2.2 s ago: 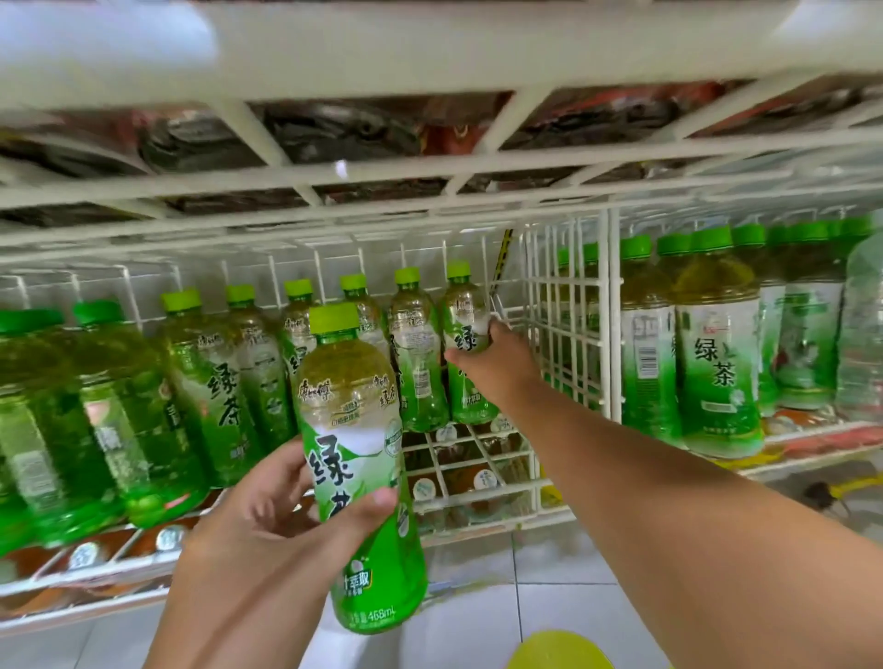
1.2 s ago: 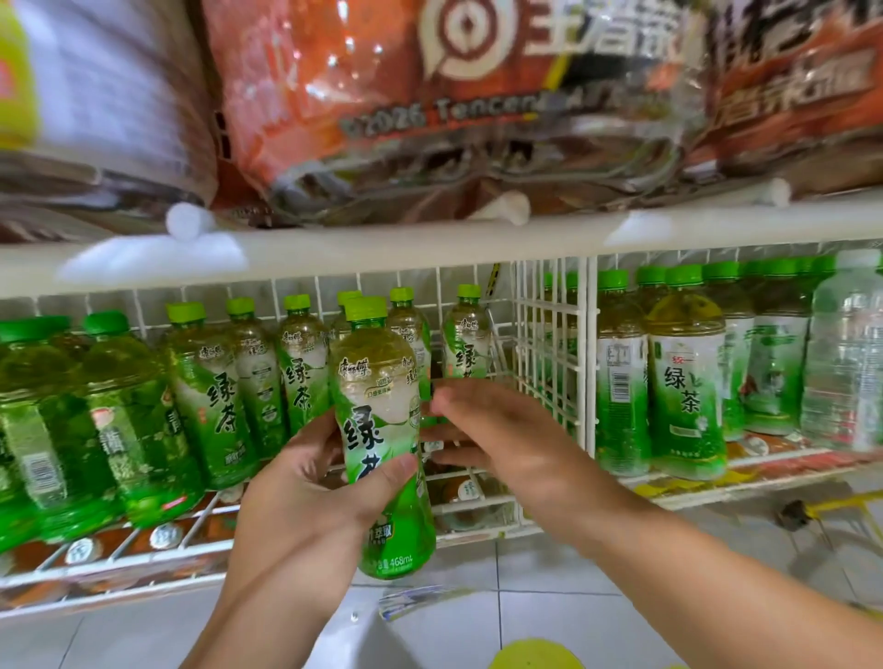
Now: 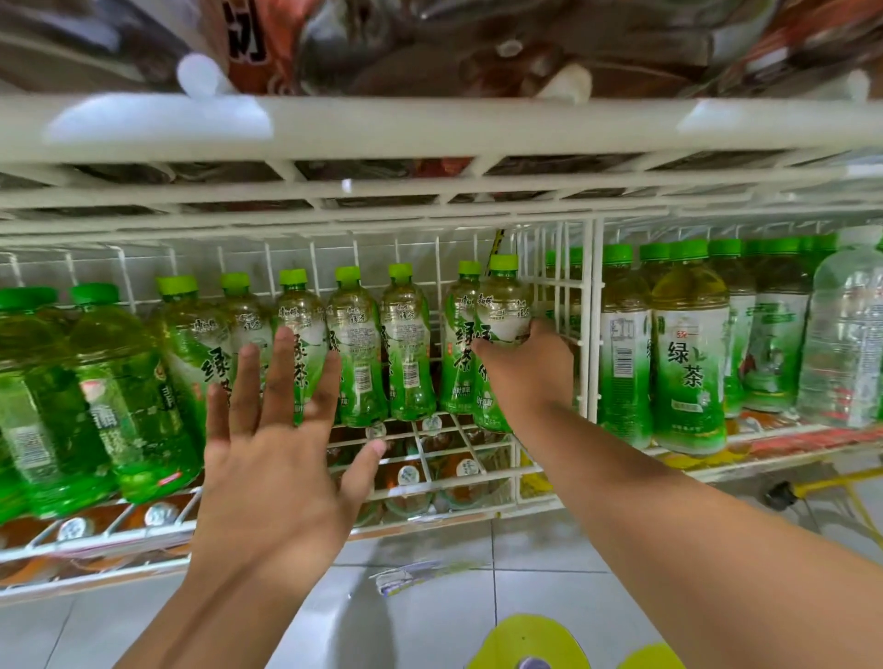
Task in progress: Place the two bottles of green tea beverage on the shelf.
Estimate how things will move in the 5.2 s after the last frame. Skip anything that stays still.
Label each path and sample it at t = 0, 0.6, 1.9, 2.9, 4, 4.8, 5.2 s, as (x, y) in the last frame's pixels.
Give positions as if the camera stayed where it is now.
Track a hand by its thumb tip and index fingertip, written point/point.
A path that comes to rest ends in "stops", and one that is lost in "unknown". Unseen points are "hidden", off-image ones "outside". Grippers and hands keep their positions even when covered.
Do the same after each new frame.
left hand: (377, 444)/(332, 360) (356, 458)/(314, 377) (335, 488)/(293, 414) (341, 487)/(302, 410) (396, 490)/(335, 413) unknown
right hand: (480, 338)/(508, 342) (480, 336)/(516, 328) (439, 306)/(444, 252) (520, 349)/(492, 272) (464, 431)/(480, 359) unknown

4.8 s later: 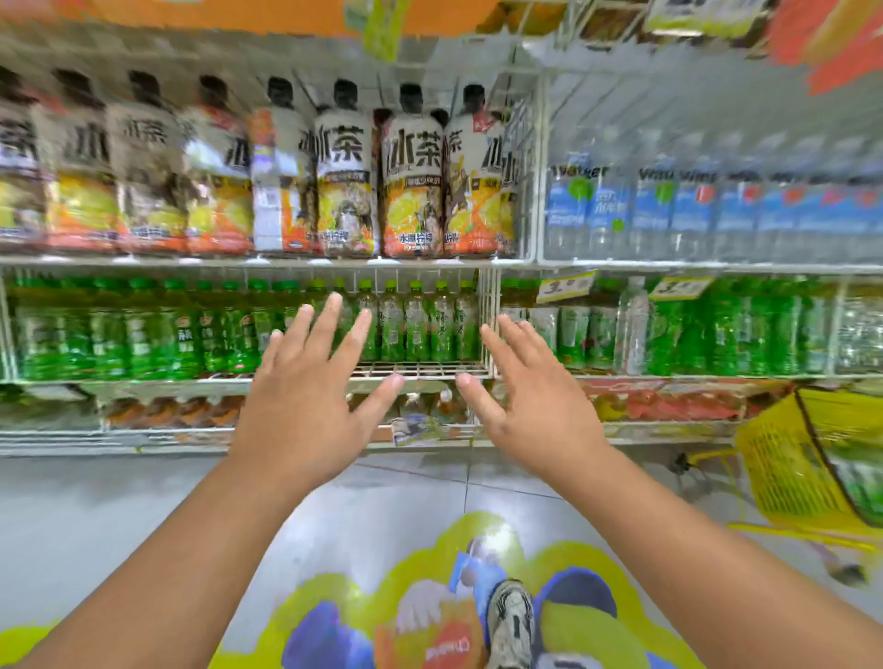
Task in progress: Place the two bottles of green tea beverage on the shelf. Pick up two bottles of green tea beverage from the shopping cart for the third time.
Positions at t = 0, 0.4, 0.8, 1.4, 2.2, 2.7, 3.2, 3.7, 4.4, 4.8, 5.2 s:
left hand: (396, 379)/(361, 309) (430, 624)/(367, 405) unknown
right hand: (463, 376)/(488, 324) (543, 612)/(592, 409) unknown

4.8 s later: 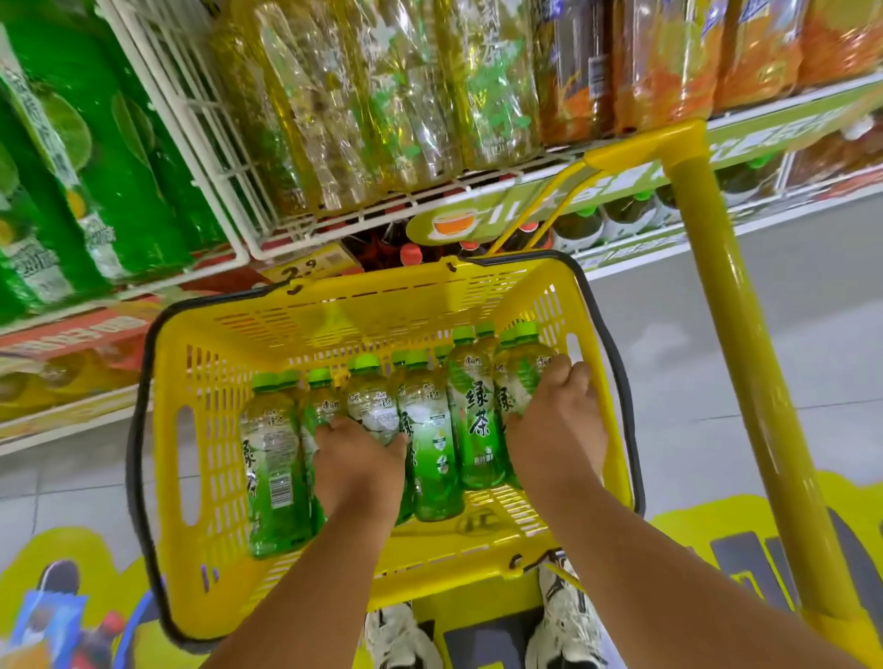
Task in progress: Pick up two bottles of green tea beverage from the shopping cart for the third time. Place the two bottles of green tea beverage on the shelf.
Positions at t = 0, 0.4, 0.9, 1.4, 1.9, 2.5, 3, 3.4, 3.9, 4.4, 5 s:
green tea bottle: (378, 430) (377, 424) (352, 416) hidden hidden hidden hidden hidden hidden hidden hidden
left hand: (408, 433)/(351, 430) (404, 427)/(341, 401) (374, 416)/(289, 368) unknown
right hand: (519, 420)/(556, 369) (514, 413)/(536, 356) (522, 392)/(575, 308) unknown

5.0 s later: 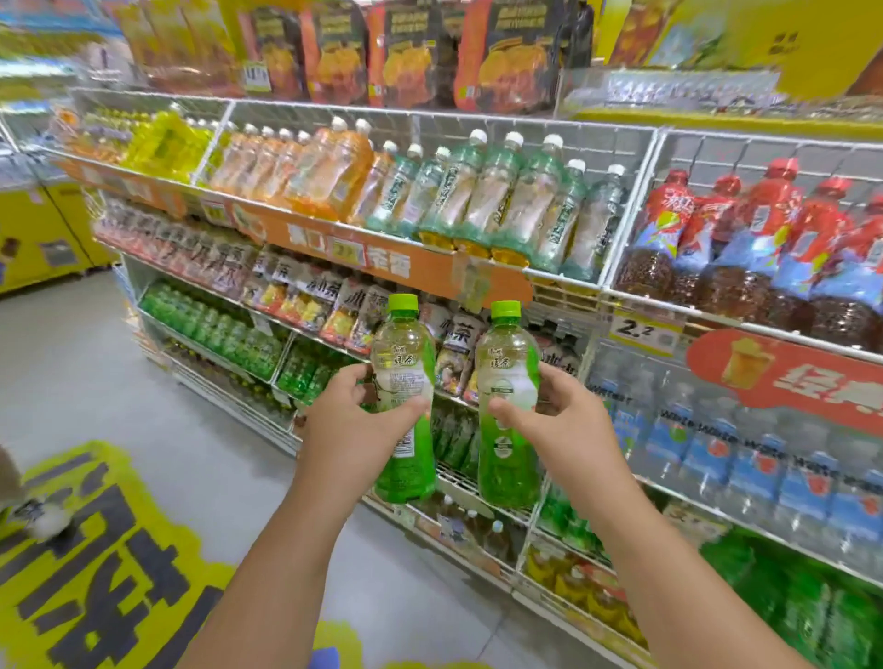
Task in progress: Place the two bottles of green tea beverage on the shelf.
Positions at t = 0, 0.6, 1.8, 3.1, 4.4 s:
green tea bottle: (404, 399) (344, 348) (405, 452) (447, 430) (435, 423)
green tea bottle: (508, 404) (403, 357) (429, 463) (465, 439) (450, 430)
left hand: (429, 392)/(377, 360) (356, 344)/(338, 320) (413, 458)/(408, 440) (454, 435)/(439, 420) (433, 435)/(441, 410)
right hand: (482, 397)/(510, 369) (385, 349)/(421, 329) (422, 463)/(434, 453) (458, 434)/(479, 432) (445, 436)/(466, 419)

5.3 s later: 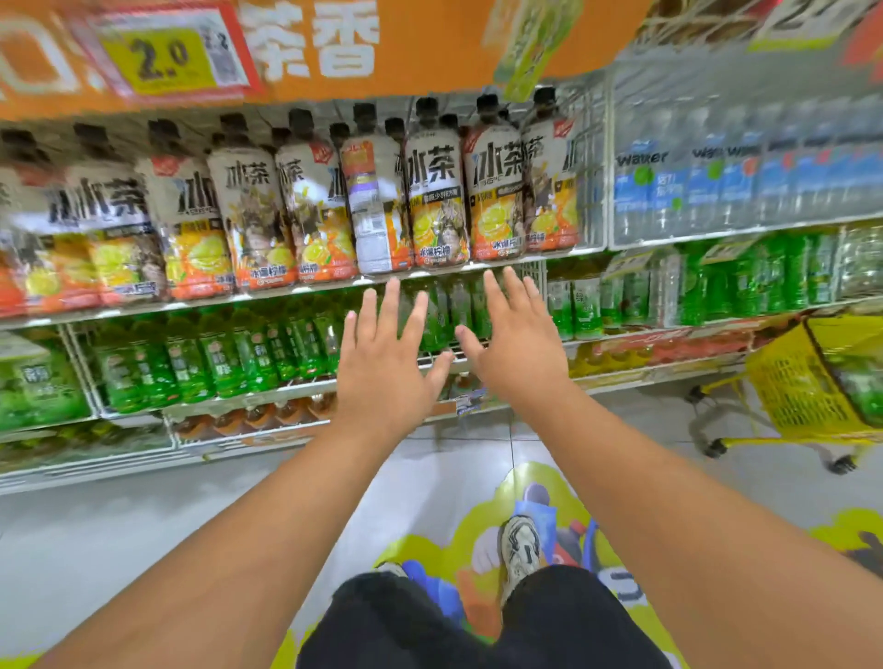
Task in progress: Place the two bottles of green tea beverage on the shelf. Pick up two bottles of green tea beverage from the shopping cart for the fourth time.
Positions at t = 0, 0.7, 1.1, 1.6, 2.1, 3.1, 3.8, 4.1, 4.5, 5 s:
left hand: (447, 351)/(416, 295) (532, 282)/(504, 192) (750, 306)/(717, 209) outside outside outside outside outside outside outside/(842, 370)
right hand: (462, 322)/(495, 268) (578, 297)/(632, 222) (800, 321)/(853, 247) outside outside outside outside outside outside (880, 382)/(873, 369)

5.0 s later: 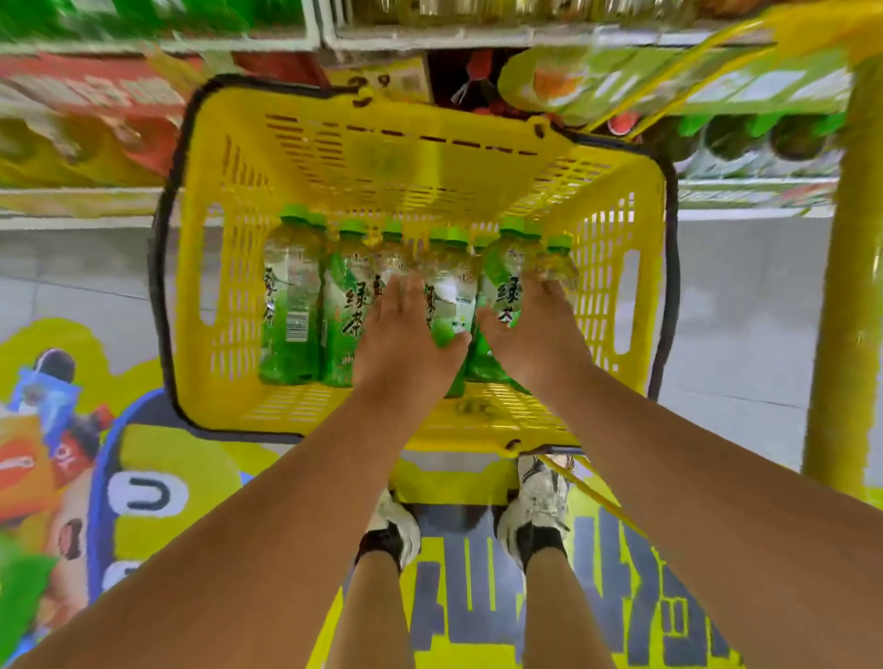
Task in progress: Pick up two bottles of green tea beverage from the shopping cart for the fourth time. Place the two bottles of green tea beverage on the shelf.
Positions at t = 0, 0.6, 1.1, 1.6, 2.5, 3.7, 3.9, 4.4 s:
green tea bottle: (448, 306) (421, 305) (420, 294) (412, 277) hidden hidden hidden hidden
green tea bottle: (505, 299) (478, 295) (490, 287) (594, 282) hidden hidden hidden hidden
left hand: (464, 328)/(406, 264) (450, 324)/(400, 306) (449, 309)/(410, 307) (472, 293)/(406, 286) unknown
right hand: (479, 310)/(520, 273) (450, 306)/(486, 307) (464, 300)/(491, 305) (539, 299)/(564, 282) unknown

